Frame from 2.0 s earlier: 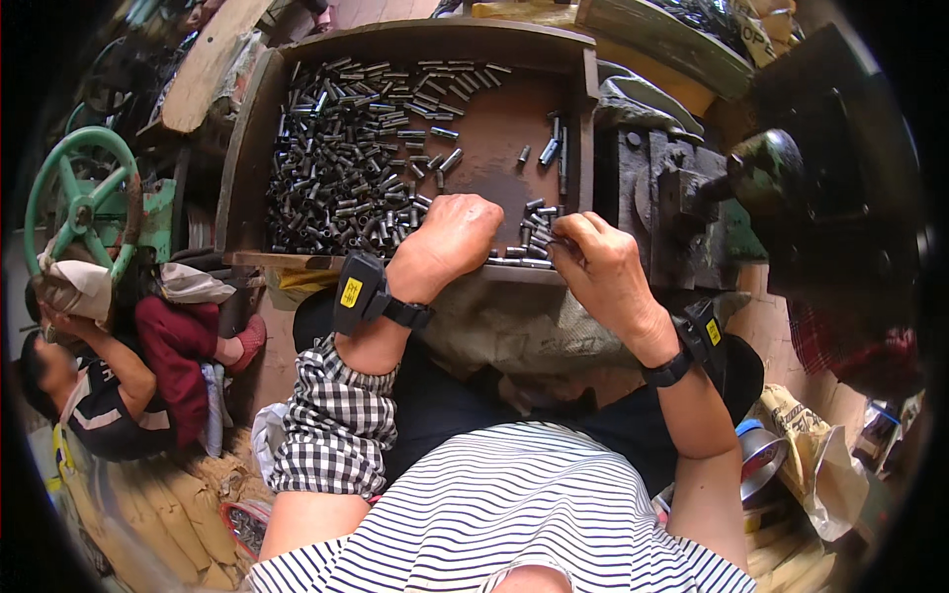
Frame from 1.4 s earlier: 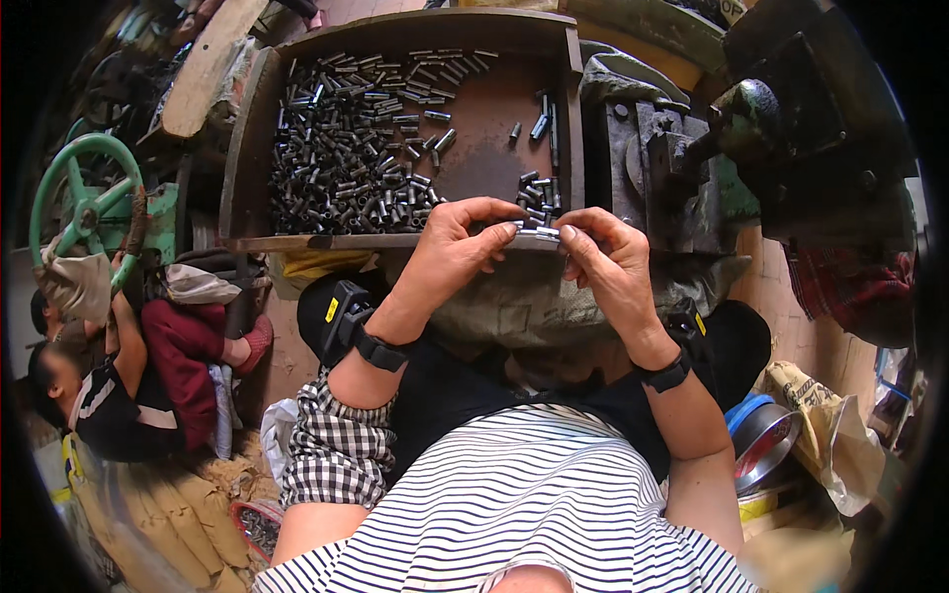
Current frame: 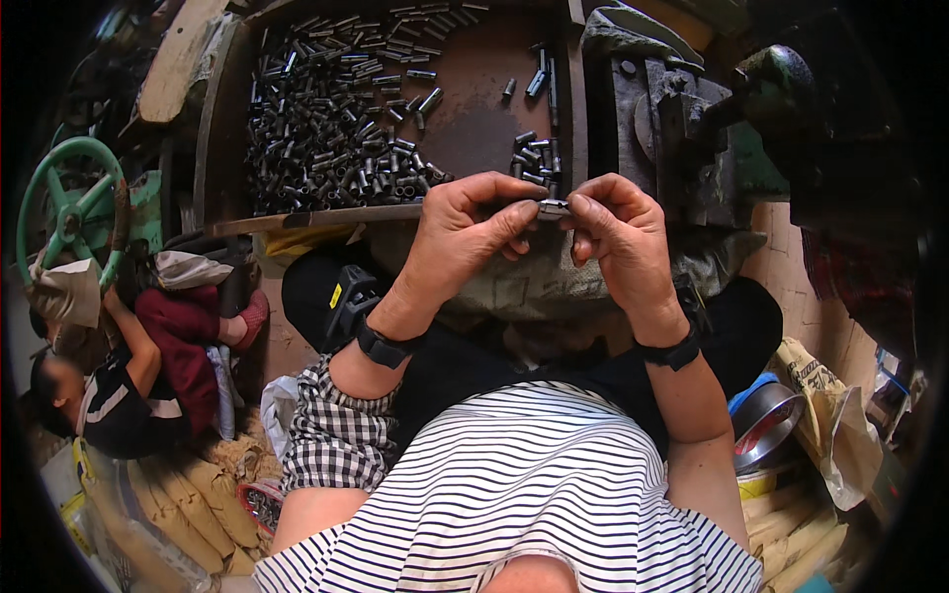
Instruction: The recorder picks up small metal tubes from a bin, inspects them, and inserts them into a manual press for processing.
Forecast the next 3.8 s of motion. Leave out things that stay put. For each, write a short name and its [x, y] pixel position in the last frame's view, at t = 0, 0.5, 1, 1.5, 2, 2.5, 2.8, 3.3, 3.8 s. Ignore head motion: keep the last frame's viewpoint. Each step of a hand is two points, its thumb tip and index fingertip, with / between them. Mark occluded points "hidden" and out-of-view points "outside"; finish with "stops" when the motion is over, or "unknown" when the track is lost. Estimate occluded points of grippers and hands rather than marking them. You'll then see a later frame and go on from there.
small metal tube: [540, 209] [552, 250] [522, 181] [408, 130] [436, 133] [460, 136] [485, 139] [490, 144] [500, 168]
small metal tube: [558, 208] [563, 245] hidden hidden hidden hidden hidden hidden hidden
small metal tube: [430, 101] [430, 101] [430, 101] [430, 101] [451, 128] [474, 159] [507, 160] [529, 158] [543, 187]
small metal tube: hidden hidden hidden hidden hidden [506, 160] [533, 163] [548, 160] [555, 186]
left hand: [531, 212]/[538, 194] [560, 278]/[558, 239] [540, 212]/[534, 176] [403, 137]/[419, 121] [435, 122]/[412, 121] [468, 146]/[474, 150] [493, 155]/[508, 148] [512, 150]/[519, 149] [534, 191]/[534, 187]
right hand: [585, 198]/[580, 198] [581, 229]/[586, 232] [546, 181]/[552, 185] [448, 92]/[459, 86] [478, 116]/[470, 107] [520, 145]/[520, 138] [556, 150]/[557, 150] [571, 150]/[572, 153] [571, 176]/[573, 177]

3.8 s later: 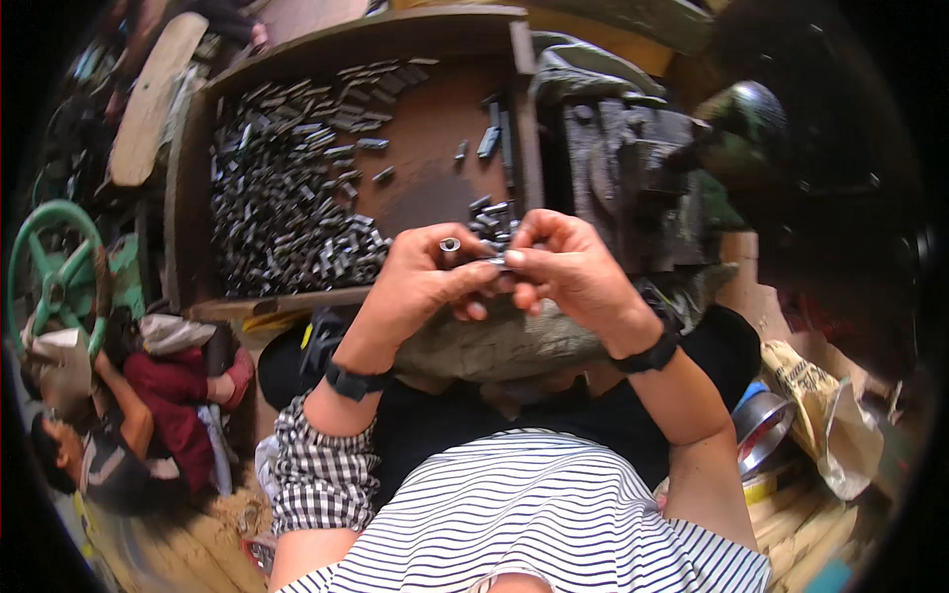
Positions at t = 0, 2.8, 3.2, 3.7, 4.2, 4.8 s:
press handwheel wrapped in red plaid cloth: [833, 304] hidden [909, 327] [845, 316] stops
small metal tube: [494, 262] [610, 172] [608, 172] [465, 198] hidden hidden
left hand: [485, 268]/[486, 262] [604, 171]/[607, 163] [619, 173]/[615, 169] [466, 211]/[463, 181] [475, 235]/[484, 221] [424, 226]/[421, 216]

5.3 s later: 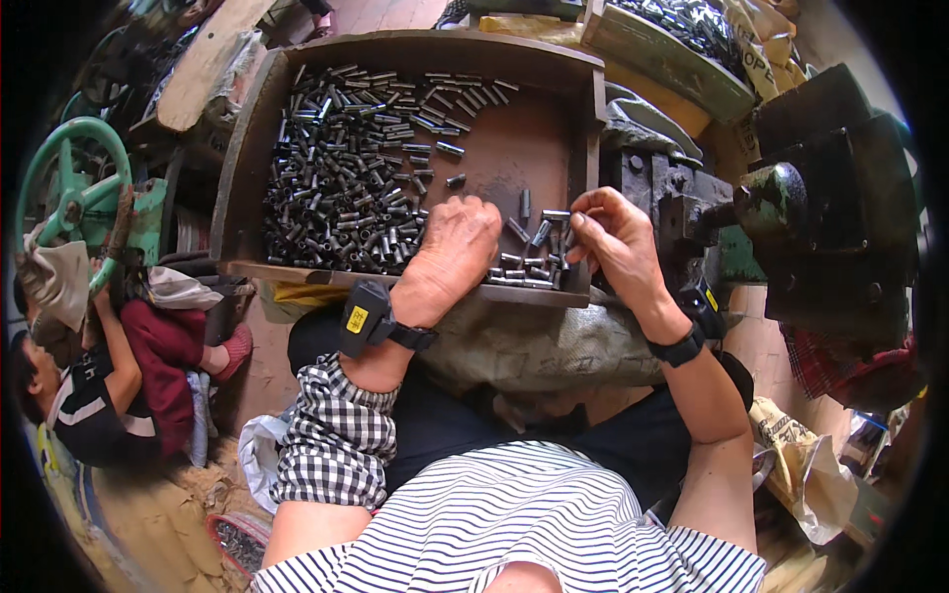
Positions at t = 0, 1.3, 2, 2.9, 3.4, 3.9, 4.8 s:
bluish metal tube: [556, 215] [565, 243] [554, 307] hidden hidden hidden hidden
small metal tube: hidden hidden hidden hidden [539, 228] [553, 236] [562, 256]
small metal tube: hidden hidden hidden hidden [559, 240] [568, 238] [573, 254]
left hand: [484, 235]/[478, 227] [553, 231]/[556, 227] [565, 325]/[580, 291] [476, 242]/[469, 234] [546, 236]/[543, 241] [544, 230]/[545, 226] [565, 257]/[578, 222]
right hand: [577, 214]/[575, 210] [589, 247]/[578, 245] [577, 295]/[577, 289] [559, 222]/[562, 213] [571, 251]/[567, 246] [586, 234]/[577, 235] [588, 241]/[590, 241]

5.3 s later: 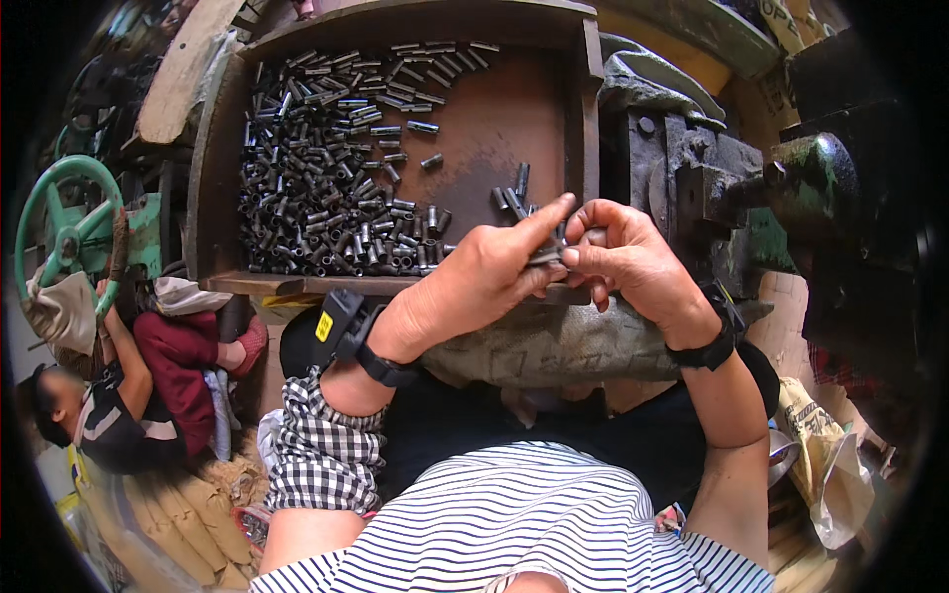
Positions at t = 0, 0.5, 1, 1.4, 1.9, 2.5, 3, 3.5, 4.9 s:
small metal tube: [546, 256] [437, 164] [466, 171] [491, 178] [522, 187] [526, 193] [540, 208] [529, 201] [662, 174]
small metal tube: hidden hidden [562, 224] [570, 224] [572, 220] [572, 219] [577, 228] [562, 223] [681, 193]
small metal tube: hidden hidden hidden [518, 211] [543, 211] [555, 215] hidden hidden hidden
left hand: [558, 276]/[575, 201] [452, 172]/[457, 156] [496, 210]/[496, 197] [511, 212]/[504, 196] [531, 197]/[537, 197] [543, 200]/[545, 204] [559, 215]/[557, 222] [544, 214]/[545, 207] [681, 194]/[676, 188]
right hand: [569, 254]/[574, 240] [539, 186]/[525, 170] [571, 243]/[581, 214] [569, 248]/[569, 217] [591, 222]/[580, 217] [595, 220]/[595, 217] [600, 221]/[607, 219] [636, 288]/[665, 237] unknown

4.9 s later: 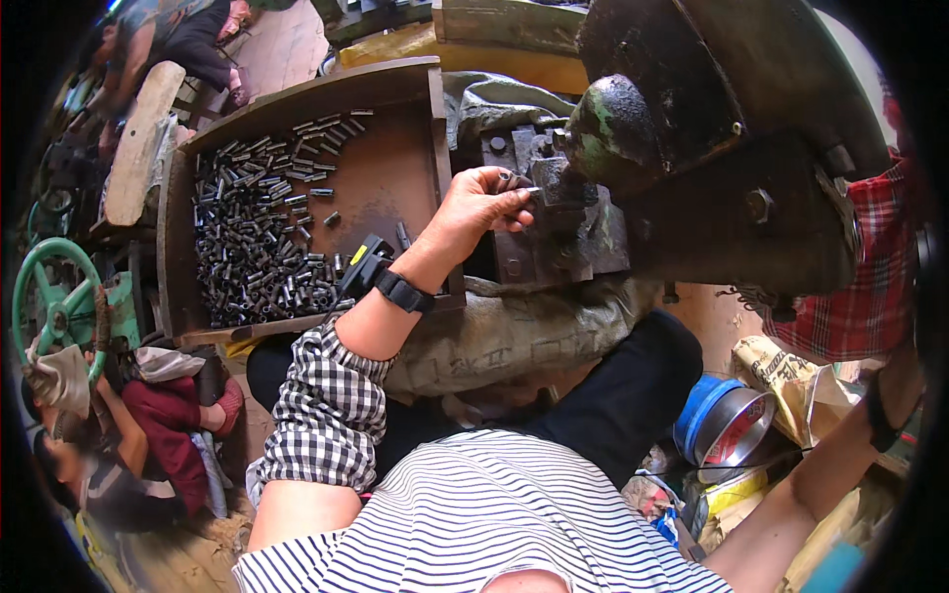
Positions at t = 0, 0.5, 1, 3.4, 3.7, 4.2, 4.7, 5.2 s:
press handwheel wrapped in red plaid cloth: hidden [851, 292] [866, 284] [747, 290] stops
small metal tube: hidden hidden hidden hidden hidden [404, 230] [421, 255] [412, 236]
left hand: [526, 192]/[524, 189] [517, 197]/[511, 195] [512, 196]/[520, 182] [392, 258]/[389, 246] [406, 271]/[404, 258] [395, 261]/[386, 250] [416, 251]/[429, 247] [402, 233]/[413, 226]

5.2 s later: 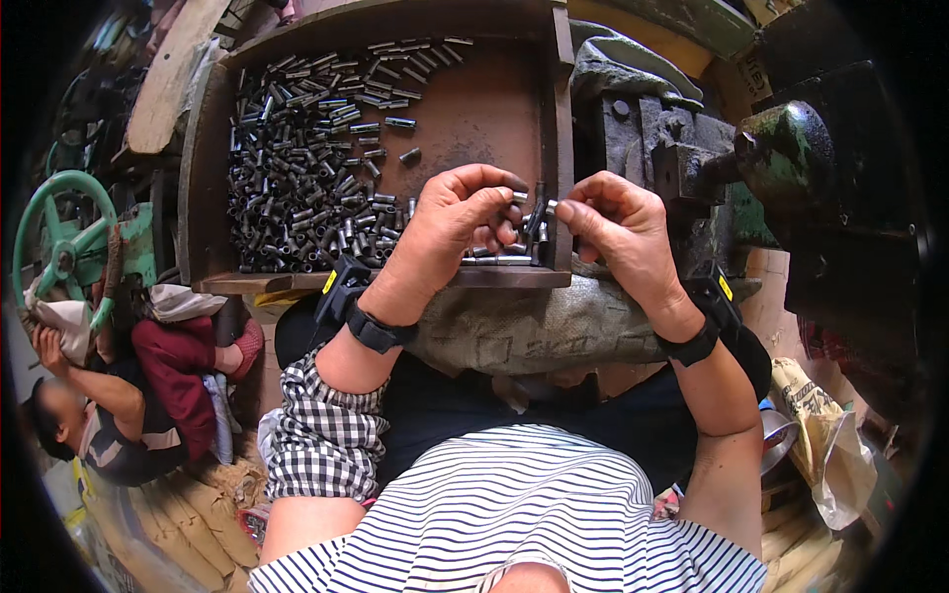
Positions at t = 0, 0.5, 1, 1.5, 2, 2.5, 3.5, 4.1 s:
small metal tube: [517, 197] [530, 203] [540, 255] [465, 193] [472, 207] [479, 223] hidden hidden
small metal tube: [553, 208] [549, 208] [551, 254] hidden hidden hidden hidden hidden
small metal tube: hidden hidden hidden hidden hidden [496, 254] [510, 276] [541, 289]
left hand: [507, 191]/[518, 185] [518, 199]/[526, 187] [543, 264]/[543, 238] [472, 207]/[478, 199] [479, 234]/[468, 216] [484, 235]/[488, 237] [489, 261]/[492, 262] [523, 267]/[526, 275]
right hand: [572, 207]/[571, 206] [571, 201]/[565, 197] [564, 235]/[563, 228] [537, 213]/[529, 198] [530, 204]/[529, 198] [526, 251]/[524, 228] [546, 275]/[543, 272] [558, 299]/[567, 300]

